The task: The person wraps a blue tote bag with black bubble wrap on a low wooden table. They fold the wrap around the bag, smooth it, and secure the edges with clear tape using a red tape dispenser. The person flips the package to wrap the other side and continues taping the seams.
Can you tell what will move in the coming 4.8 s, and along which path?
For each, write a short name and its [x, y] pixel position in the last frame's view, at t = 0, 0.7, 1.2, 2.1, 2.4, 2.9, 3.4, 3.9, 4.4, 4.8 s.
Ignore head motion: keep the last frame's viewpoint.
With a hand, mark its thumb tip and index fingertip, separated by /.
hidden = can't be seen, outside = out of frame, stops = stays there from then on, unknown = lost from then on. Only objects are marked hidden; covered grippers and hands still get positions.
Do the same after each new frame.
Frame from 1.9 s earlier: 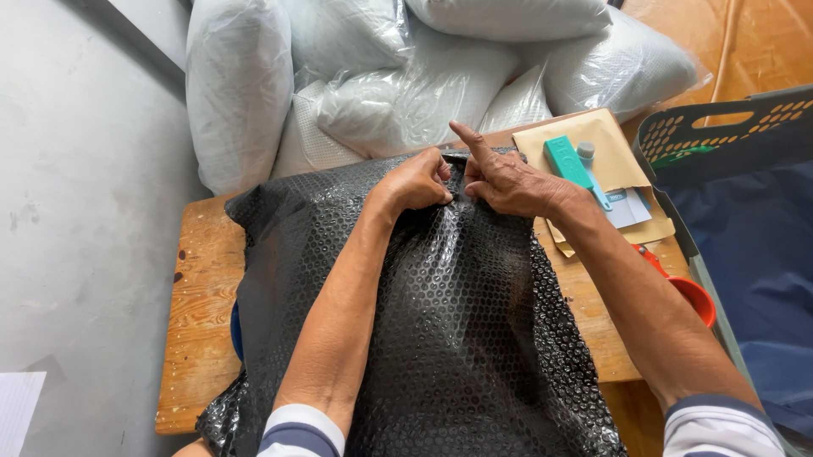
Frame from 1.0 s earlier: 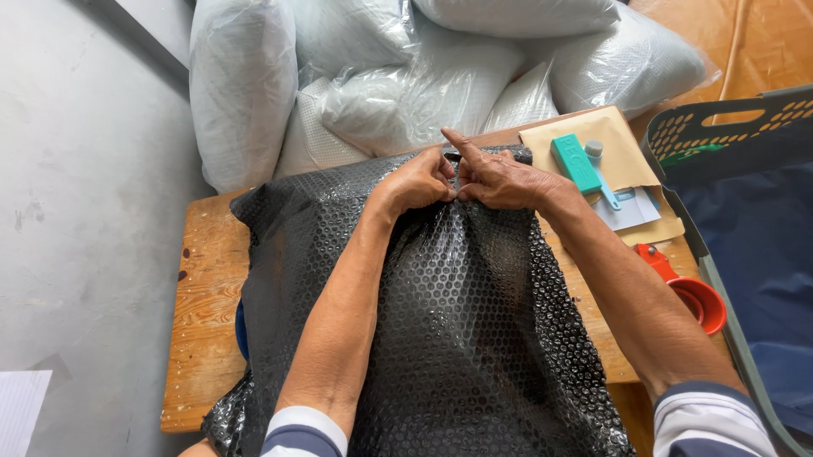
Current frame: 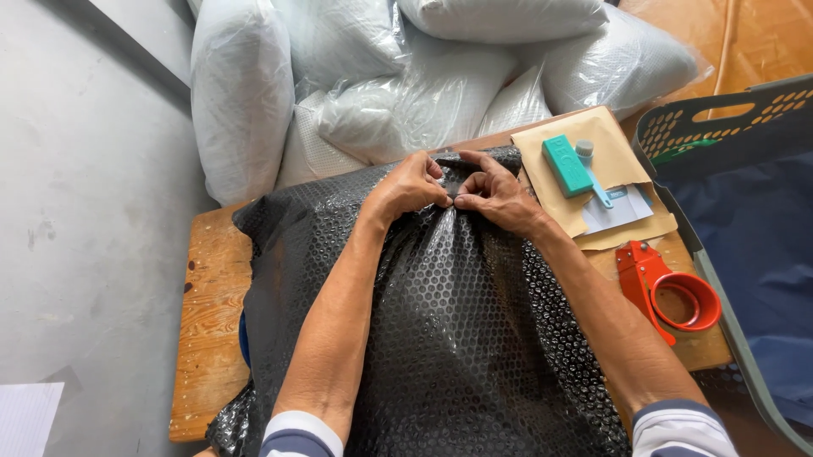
left hand: [448, 206]/[440, 177] [352, 213]/[337, 205] [442, 197]/[440, 191] [445, 212]/[449, 164] [444, 209]/[439, 159] [437, 202]/[431, 173] [431, 199]/[430, 178] [431, 200]/[433, 184] [427, 197]/[434, 182] [445, 199]/[432, 181]
right hand: [456, 203]/[461, 153] [454, 201]/[462, 165] [455, 199]/[468, 168] [458, 199]/[471, 173] [456, 204]/[474, 180] [450, 205]/[471, 184] [449, 207]/[472, 190] [453, 189]/[473, 186] [448, 181]/[483, 175] [481, 186]/[482, 205]

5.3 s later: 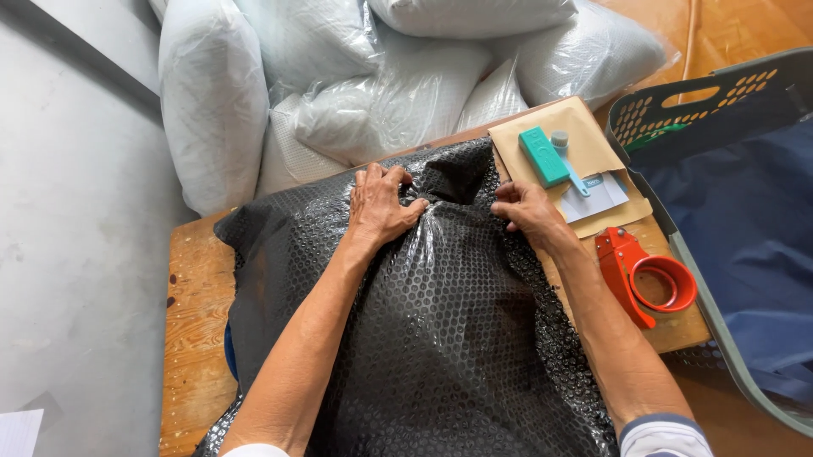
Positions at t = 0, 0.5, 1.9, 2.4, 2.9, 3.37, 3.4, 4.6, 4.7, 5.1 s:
black bubble wrap package: [396, 320] [397, 321] [396, 325] [397, 324] [398, 322] [400, 325] [400, 325] [364, 329] [358, 330] [366, 334]
left hand: [423, 204]/[409, 183] [420, 204]/[406, 183] [423, 192]/[407, 184] [413, 193]/[401, 185] [423, 195]/[399, 184] [409, 181]/[398, 183] [408, 180]/[398, 182] [275, 236]/[257, 235] [260, 256]/[249, 246] [278, 303]/[269, 272]
right hand: [491, 206]/[499, 193] [478, 164]/[482, 169] [501, 188]/[517, 176] [501, 189]/[517, 179] [488, 198]/[513, 179] [417, 210]/[409, 201] [412, 211]/[409, 203] [364, 253]/[404, 206] [361, 253]/[402, 206] [359, 241]/[388, 195]

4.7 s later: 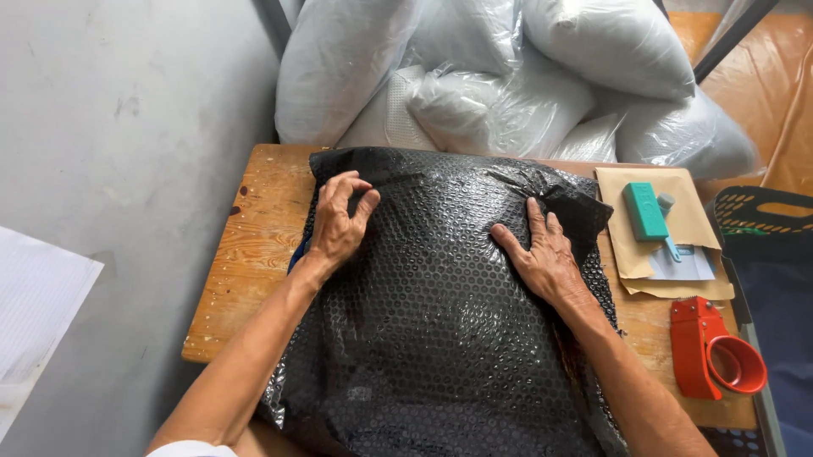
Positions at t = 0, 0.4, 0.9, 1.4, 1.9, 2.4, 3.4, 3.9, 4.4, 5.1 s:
black bubble wrap package: [450, 302] [451, 310] [454, 320] [435, 319] [420, 323] [433, 323] [451, 315] [452, 321] [435, 346] [435, 346]
red tape dispenser: [710, 349] [710, 349] [710, 349] [710, 349] [710, 349] [710, 349] [710, 349] [709, 331] outside [563, 454]
left hand: [380, 198]/[368, 185] [386, 248]/[375, 216] [333, 224]/[311, 216] [314, 229]/[298, 225] [314, 249]/[296, 247] [314, 255]/[303, 258] [387, 218]/[382, 209] [386, 215]/[378, 213] [443, 246]/[422, 237] [427, 402]/[513, 330]
right hand: [493, 231]/[531, 203] [490, 220]/[517, 189] [448, 242]/[463, 186] [396, 275]/[405, 216] [388, 277]/[397, 218] [359, 256]/[376, 203] [667, 277]/[683, 280] [696, 333]/[718, 348] outside outside/[565, 419]

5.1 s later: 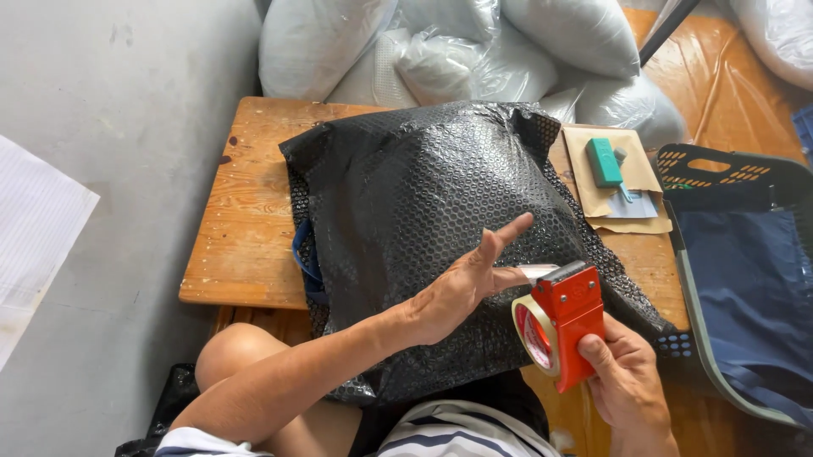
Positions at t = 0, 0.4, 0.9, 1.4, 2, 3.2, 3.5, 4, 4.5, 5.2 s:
red tape dispenser: [563, 325] [536, 330] [525, 329] [520, 325] [520, 332] [519, 346] [523, 343] [524, 341] [524, 339] [530, 339]
left hand: [484, 239]/[530, 213] [517, 262]/[498, 226] [513, 259]/[496, 222] [503, 248]/[499, 226] [499, 249]/[506, 239] [472, 237]/[520, 246] [513, 280]/[498, 223] [501, 262]/[492, 217] [519, 296]/[523, 240] [524, 291]/[529, 238]
right hand: [589, 336]/[563, 302] [552, 344]/[531, 320] [540, 341]/[513, 330] [494, 357]/[508, 337] [496, 366]/[505, 342] [494, 375]/[509, 362] [494, 369]/[505, 355] [496, 369]/[508, 360] [496, 363]/[499, 346] [500, 362]/[509, 354]

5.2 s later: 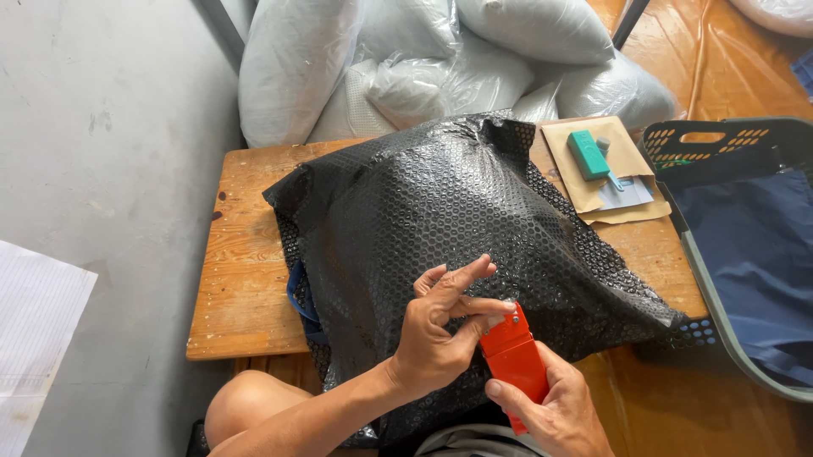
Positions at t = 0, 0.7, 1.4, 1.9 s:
red tape dispenser: [513, 358] [516, 364] [666, 249] [654, 247]
left hand: [494, 312]/[488, 259] [503, 322]/[524, 317] [412, 248]/[461, 219] [412, 247]/[468, 214]
right hand: [491, 383]/[501, 373] [503, 379]/[501, 371] [639, 257]/[672, 260] [548, 245]/[536, 231]

